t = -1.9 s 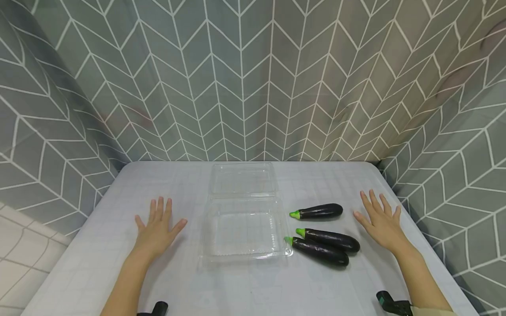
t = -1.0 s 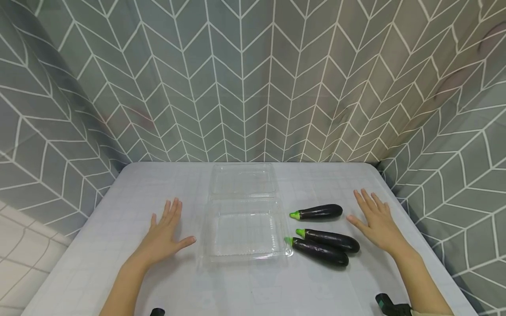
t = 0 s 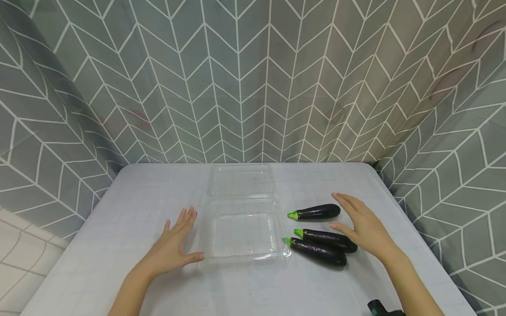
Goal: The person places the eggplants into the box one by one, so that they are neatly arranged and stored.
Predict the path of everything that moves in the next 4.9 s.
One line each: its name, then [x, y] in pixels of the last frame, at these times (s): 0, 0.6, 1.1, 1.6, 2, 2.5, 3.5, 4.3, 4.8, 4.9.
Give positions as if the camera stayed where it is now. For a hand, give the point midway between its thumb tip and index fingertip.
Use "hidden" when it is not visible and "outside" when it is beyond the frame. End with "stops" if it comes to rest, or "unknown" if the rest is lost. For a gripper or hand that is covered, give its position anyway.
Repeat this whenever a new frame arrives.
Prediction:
dark purple eggplant with green stem: [317, 252] [317, 252] [317, 252] [317, 252] [315, 250] [315, 251] [317, 225] [284, 211] [263, 207] [259, 207]
right hand: [332, 212] [328, 221] [323, 234] [321, 245] [320, 252] [319, 258] [323, 231] [290, 217] [269, 212] [266, 213]

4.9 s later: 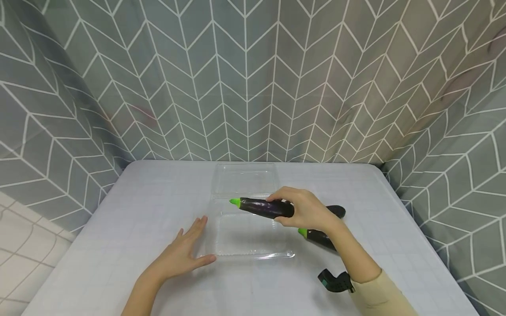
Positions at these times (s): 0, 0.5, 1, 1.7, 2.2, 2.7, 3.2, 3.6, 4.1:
dark purple eggplant with green stem: [264, 207] [254, 211] [245, 215] [249, 214] stops
right hand: [271, 213] [260, 215] [250, 218] [253, 217] [253, 216] [265, 221] [289, 225] [306, 224] [323, 227]

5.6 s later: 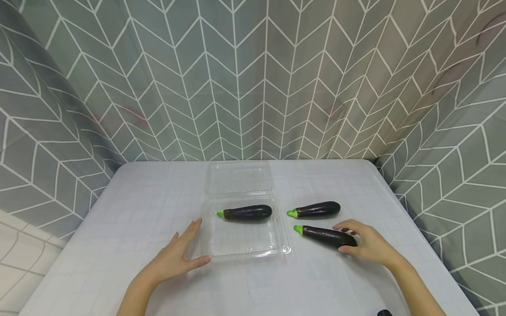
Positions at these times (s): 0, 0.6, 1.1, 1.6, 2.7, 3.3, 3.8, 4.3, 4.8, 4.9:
dark purple eggplant with green stem: [327, 237] [330, 229] [328, 221] [317, 214] [282, 207] [263, 209] [254, 209] [248, 213] [244, 224] [244, 225]
right hand: [337, 241] [340, 236] [339, 228] [328, 221] [291, 213] [273, 214] [264, 214] [257, 217] [253, 227] [253, 229]

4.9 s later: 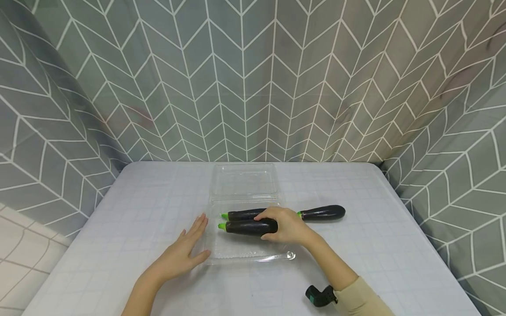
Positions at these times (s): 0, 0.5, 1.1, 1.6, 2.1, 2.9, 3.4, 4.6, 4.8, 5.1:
right hand: [257, 231] [255, 235] [256, 235] [263, 229] [276, 225] [302, 215] [317, 214] [331, 210] [329, 210] [326, 210]

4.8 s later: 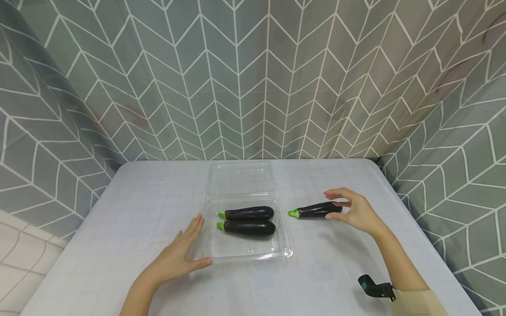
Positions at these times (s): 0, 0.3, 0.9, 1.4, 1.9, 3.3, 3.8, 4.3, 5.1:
dark purple eggplant with green stem: [317, 210] [317, 210] [316, 211] [316, 209] [316, 203] [281, 201] [266, 203] [249, 214] [242, 236]
right hand: [326, 207] [323, 207] [326, 212] [326, 215] [326, 209] [291, 205] [276, 208] [260, 218] [250, 241]

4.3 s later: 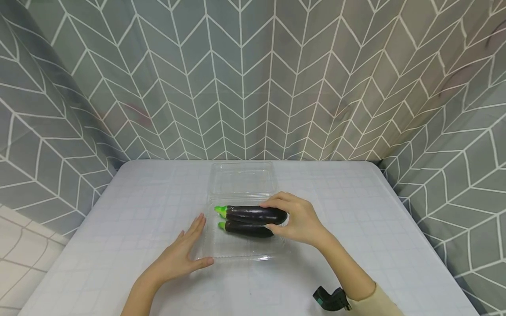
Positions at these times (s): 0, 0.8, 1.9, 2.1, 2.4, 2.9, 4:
dark purple eggplant with green stem: [252, 214] [244, 237] [245, 247] stops
right hand: [262, 218] [252, 242] [255, 242] [260, 235] [267, 221] [270, 203] [273, 193]

